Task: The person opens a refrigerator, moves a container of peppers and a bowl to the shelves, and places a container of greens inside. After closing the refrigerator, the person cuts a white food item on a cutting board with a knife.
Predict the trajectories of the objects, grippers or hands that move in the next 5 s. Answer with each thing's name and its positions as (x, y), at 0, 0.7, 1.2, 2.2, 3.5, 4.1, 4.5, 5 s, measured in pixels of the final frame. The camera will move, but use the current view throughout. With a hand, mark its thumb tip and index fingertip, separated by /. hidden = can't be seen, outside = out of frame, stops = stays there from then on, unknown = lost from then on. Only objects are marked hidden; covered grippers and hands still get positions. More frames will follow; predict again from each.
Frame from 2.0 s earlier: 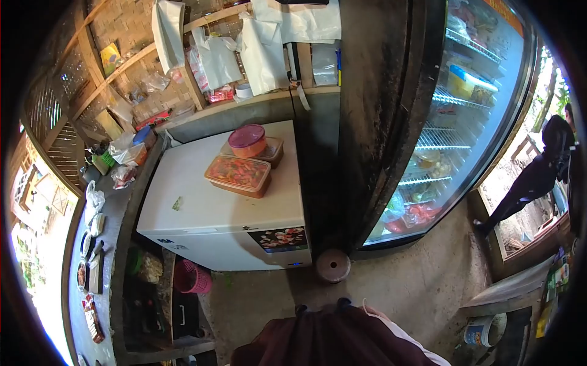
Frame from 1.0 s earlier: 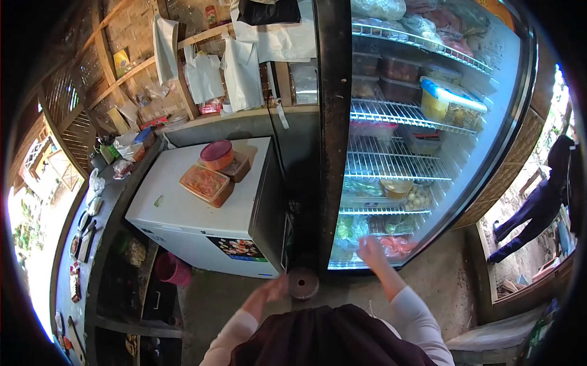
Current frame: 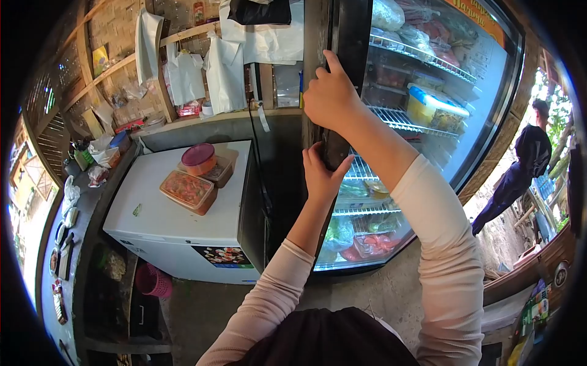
glass refrigerator door with black frame: (417, 142) (423, 141) (452, 143) (518, 247) (499, 259) (459, 241) stops
left hand: (352, 159)/(319, 144) (351, 168)/(321, 150) (351, 214)/(356, 208) (468, 329)/(469, 325) (484, 331)/(495, 318) (485, 316)/(490, 304) (459, 317)/(464, 312) (367, 292)/(375, 277)
right hand: (311, 99)/(319, 100) (314, 107)/(322, 107) (346, 182)/(369, 188) (509, 323)/(526, 313) (530, 315)/(542, 305) unknown

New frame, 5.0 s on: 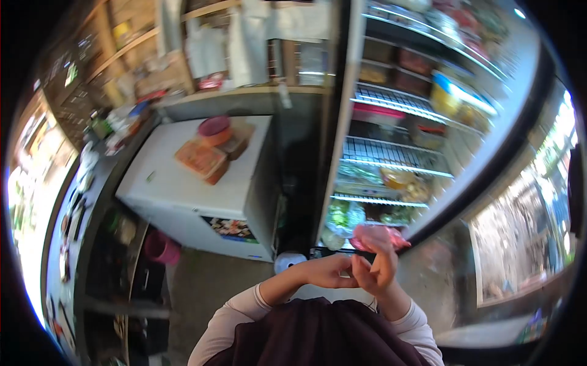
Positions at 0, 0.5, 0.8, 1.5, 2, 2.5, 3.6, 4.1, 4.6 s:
clear rectangular container of red peppers: (201, 161) (201, 161) (201, 161) (201, 161) (203, 162) (201, 168) (328, 166) (418, 133) (415, 105)
left hand: (359, 287)/(371, 272) (319, 284)/(323, 273) (304, 266)/(309, 255) (178, 154)/(177, 148) (179, 151)/(181, 151) (174, 161)/(178, 161) (231, 179)/(231, 150) (378, 145)/(338, 99) (389, 109)/(355, 75)
right hand: (355, 257)/(366, 237) (295, 274)/(287, 268) (281, 254)/(274, 246) (209, 181)/(225, 158) (202, 182)/(215, 153) (207, 188)/(214, 157) (424, 152)/(388, 144) (483, 173)/(491, 136) (476, 123)/(469, 109)

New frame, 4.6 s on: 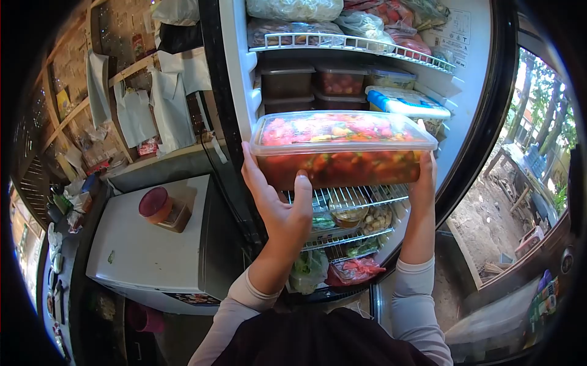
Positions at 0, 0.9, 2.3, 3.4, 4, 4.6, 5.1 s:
clear rectangular container of red peppers: (341, 148) (337, 138) (362, 224) (330, 196) (328, 190) (324, 182) (320, 177)
left hand: (300, 175)/(247, 142) (301, 153)/(251, 128) (324, 272)/(288, 245) (299, 220)/(276, 201) (314, 231)/(290, 208) (277, 209)/(291, 198) (281, 202)/(297, 192)
right hand: (427, 149)/(416, 126) (413, 133)/(401, 119) (430, 244)/(426, 204) (380, 193)/(376, 183) (377, 192)/(378, 186) (378, 194)/(375, 189) (366, 186)/(351, 184)

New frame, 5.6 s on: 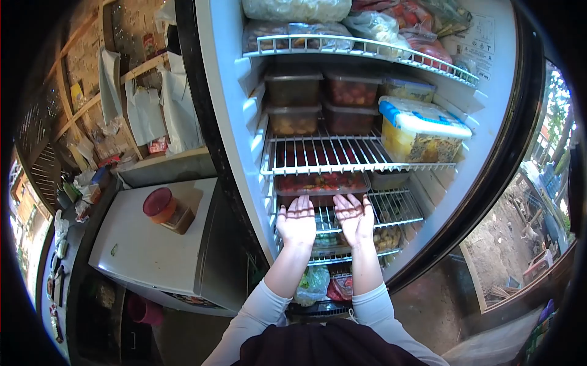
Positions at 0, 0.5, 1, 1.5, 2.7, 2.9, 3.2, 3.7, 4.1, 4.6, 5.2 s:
clear rectangular container of red peppers: (322, 184) (324, 184) (322, 184) (301, 188) stops
round bowl with purple lid: (160, 205) (160, 205) (160, 205) (160, 205) (159, 205) (159, 205) (155, 201) (139, 199) (163, 227) (276, 252) (367, 160)
left hand: (279, 208)/(297, 195) (281, 206)/(296, 194) (282, 208)/(297, 197) (242, 253)/(258, 247) (140, 209)/(144, 207) (143, 209)/(149, 206) (139, 208)/(145, 204) (114, 217)/(125, 199) (136, 257)/(146, 228) (219, 272)/(223, 242) (304, 200)/(304, 153)
right hand: (367, 196)/(346, 193) (369, 196)/(345, 192) (366, 197)/(343, 194) (283, 264)/(280, 257) (157, 222)/(167, 192) (157, 221)/(166, 193) (152, 218)/(160, 188) (138, 229)/(146, 187) (166, 280)/(182, 223) (281, 306)/(333, 249) (380, 208)/(435, 142)

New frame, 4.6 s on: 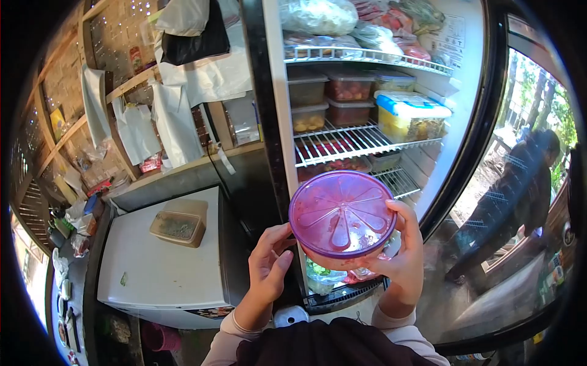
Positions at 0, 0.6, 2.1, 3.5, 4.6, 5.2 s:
round bowl with purple lid: (343, 220) (392, 140) (415, 93) stops
clear rectangular container of greens: (178, 229) (178, 229) (178, 229) (178, 229) (187, 254) (217, 280)
left hand: (288, 256)/(289, 226) (358, 174)/(350, 140) (407, 110)/(403, 103) (186, 280)/(191, 270) (185, 280)/(180, 268) (181, 284)/(181, 286)
right hand: (358, 263)/(387, 205) (414, 169)/(437, 123) (416, 99)/(443, 99) (189, 250)/(190, 217) (209, 273)/(204, 249) (245, 298)/(235, 271)

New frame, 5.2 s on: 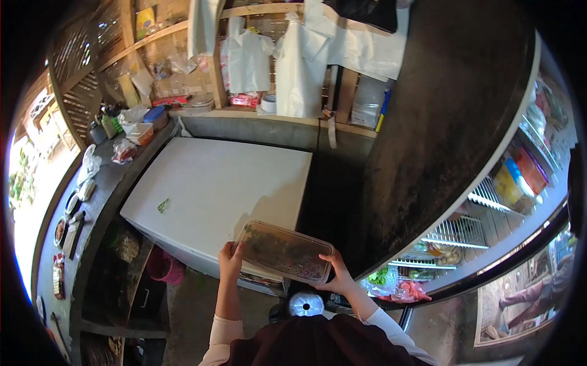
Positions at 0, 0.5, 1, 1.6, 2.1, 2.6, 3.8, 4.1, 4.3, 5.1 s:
clear rectangular container of greens: (285, 253) (348, 267) (452, 291) (475, 240) (462, 215) (446, 203) (444, 199) (449, 199) (448, 199) (471, 207)
left hand: (243, 243)/(240, 244) (269, 256)/(281, 247) (387, 315)/(406, 283) (440, 251)/(440, 226) (436, 223)/(429, 202) (424, 215)/(416, 189) (429, 219)/(424, 192) (436, 223)/(430, 195) (444, 231)/(439, 205) (428, 295)/(440, 286)
right hand: (314, 286)/(320, 256) (377, 317)/(400, 282) (480, 315)/(485, 282) (498, 263)/(497, 244) (486, 221)/(485, 212) (473, 205)/(474, 197) (464, 204)/(467, 200) (465, 206)/(469, 201) (467, 210)/(471, 204) (481, 293)/(481, 287)

